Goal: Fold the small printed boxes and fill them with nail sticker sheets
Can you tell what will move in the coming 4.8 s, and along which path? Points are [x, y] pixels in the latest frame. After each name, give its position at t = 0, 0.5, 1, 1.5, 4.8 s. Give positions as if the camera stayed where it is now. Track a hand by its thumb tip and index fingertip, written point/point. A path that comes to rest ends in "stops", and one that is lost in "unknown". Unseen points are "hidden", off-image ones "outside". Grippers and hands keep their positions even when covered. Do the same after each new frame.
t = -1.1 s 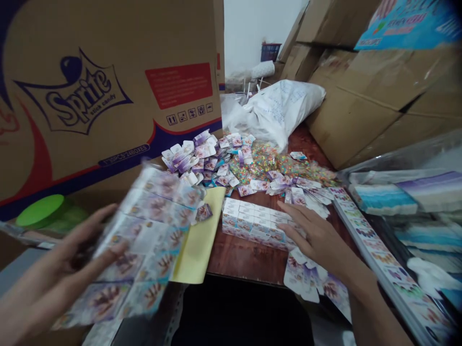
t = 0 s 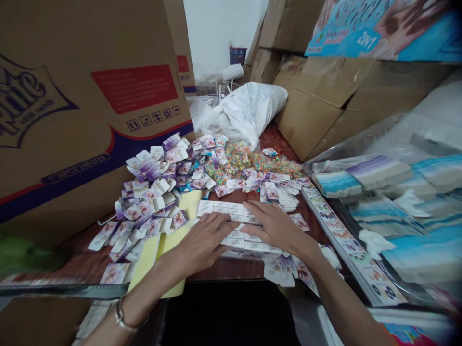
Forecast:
plastic-wrapped pack of small boxes: [242, 240] [233, 243] [229, 268] [180, 298] outside
plastic-wrapped pack of small boxes: [232, 211] [232, 211] [232, 211] [240, 219] hidden
left hand: [223, 245]/[240, 225] [218, 254]/[234, 229] [216, 281]/[227, 254] [173, 268]/[166, 251] outside
right hand: [245, 227]/[243, 204] [247, 259]/[240, 229] [250, 277]/[230, 259] [245, 224]/[237, 197] unknown

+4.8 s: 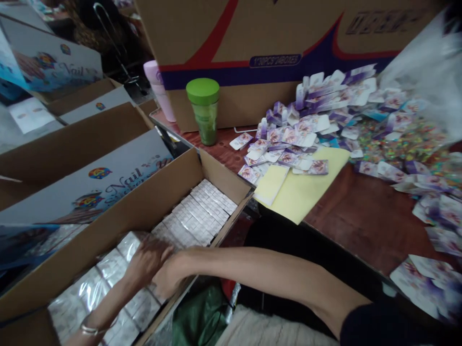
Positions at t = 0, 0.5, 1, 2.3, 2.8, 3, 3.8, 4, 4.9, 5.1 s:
small purple printed box: hidden hidden hidden [451, 277] [453, 275] outside outside outside [426, 252] [459, 252]

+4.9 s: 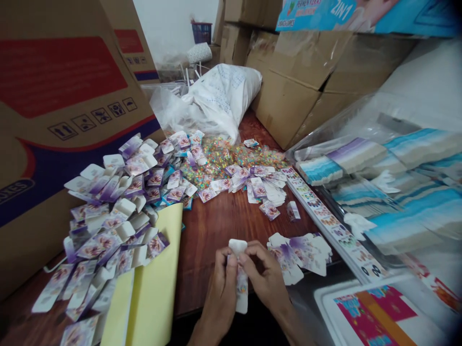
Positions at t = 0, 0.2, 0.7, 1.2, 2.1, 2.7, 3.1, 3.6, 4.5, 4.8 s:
small purple printed box: [240, 274] [252, 253] [239, 255] [239, 259] [280, 250] hidden hidden hidden hidden hidden
small purple printed box: hidden hidden hidden hidden hidden hidden hidden [268, 250] [222, 245] [222, 264]
left hand: [230, 254]/[235, 252] [253, 276]/[239, 239] [236, 267]/[236, 246] [239, 273]/[238, 248] [276, 283]/[279, 263] [279, 281]/[284, 267] [260, 269]/[272, 260] [256, 272]/[268, 260] [215, 258]/[216, 255] [218, 265]/[222, 252]
right hand: [241, 255]/[242, 263] [261, 245]/[267, 233] [245, 249]/[242, 243] [245, 266]/[238, 252] [279, 248]/[281, 235] [291, 202]/[303, 189] [296, 191]/[295, 185] [303, 203]/[306, 196] [246, 238]/[242, 225] [226, 251]/[221, 235]

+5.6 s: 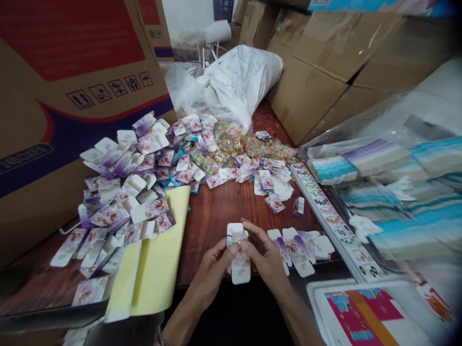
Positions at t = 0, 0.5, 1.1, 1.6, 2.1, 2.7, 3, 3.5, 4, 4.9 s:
small purple printed box: [238, 253] [234, 255] [232, 239] [228, 240] [192, 221] [152, 200] hidden hidden hidden hidden
small purple printed box: hidden hidden hidden [278, 249] [278, 249] [275, 244] [272, 246] [240, 256] [231, 266] [253, 229]
left hand: [238, 246]/[243, 238] [227, 242]/[230, 238] [231, 252]/[227, 229] [228, 253]/[224, 229] unknown
right hand: [244, 243]/[242, 229] [234, 246]/[233, 248] [240, 241]/[237, 235] [240, 242]/[231, 231] [274, 255]/[271, 240] [269, 248]/[278, 232] [265, 244]/[275, 231] [249, 242]/[250, 226] [238, 251]/[237, 247] [252, 234]/[256, 226]

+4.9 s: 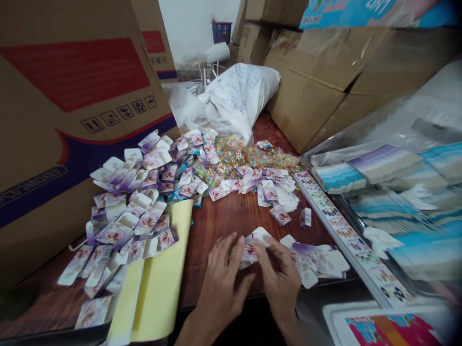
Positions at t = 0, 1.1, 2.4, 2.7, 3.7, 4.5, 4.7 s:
small purple printed box: [254, 247] [232, 250] [151, 211] hidden hidden hidden hidden
small purple printed box: [300, 261] [300, 261] [294, 253] [257, 264] [229, 262] [238, 253] [242, 254]
left hand: [246, 271]/[243, 241] [228, 263]/[227, 239] [174, 223]/[159, 210] [240, 257]/[254, 246] [221, 253]/[223, 242] [231, 266]/[233, 243] [233, 267]/[237, 245]
right hand: [255, 251]/[259, 242] [240, 242]/[235, 238] [289, 251]/[294, 241] [264, 254]/[267, 233] [234, 264]/[232, 249] [247, 252]/[243, 243] [250, 250]/[247, 244]

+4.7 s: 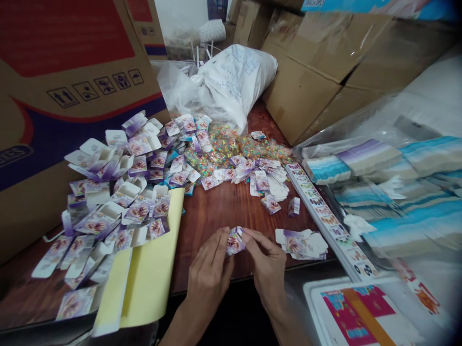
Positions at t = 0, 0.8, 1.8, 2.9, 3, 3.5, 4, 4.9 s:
small purple printed box: [235, 240] [90, 191] hidden hidden hidden hidden hidden hidden
small purple printed box: [295, 243] [295, 243] [268, 236] [247, 250] [245, 249] [250, 240] [251, 243] [248, 243]
left hand: [226, 253]/[231, 231] [105, 199]/[86, 192] [252, 254]/[251, 226] [239, 241]/[234, 222] [236, 242]/[236, 230] [242, 254]/[244, 230] [240, 257]/[249, 234] [238, 258]/[248, 236]
right hand: [244, 236]/[241, 230] [304, 250]/[302, 232] [277, 236]/[277, 239] [250, 261]/[256, 236] [248, 260]/[251, 237] [254, 250]/[257, 236] [256, 238]/[252, 234] [255, 250]/[250, 238]

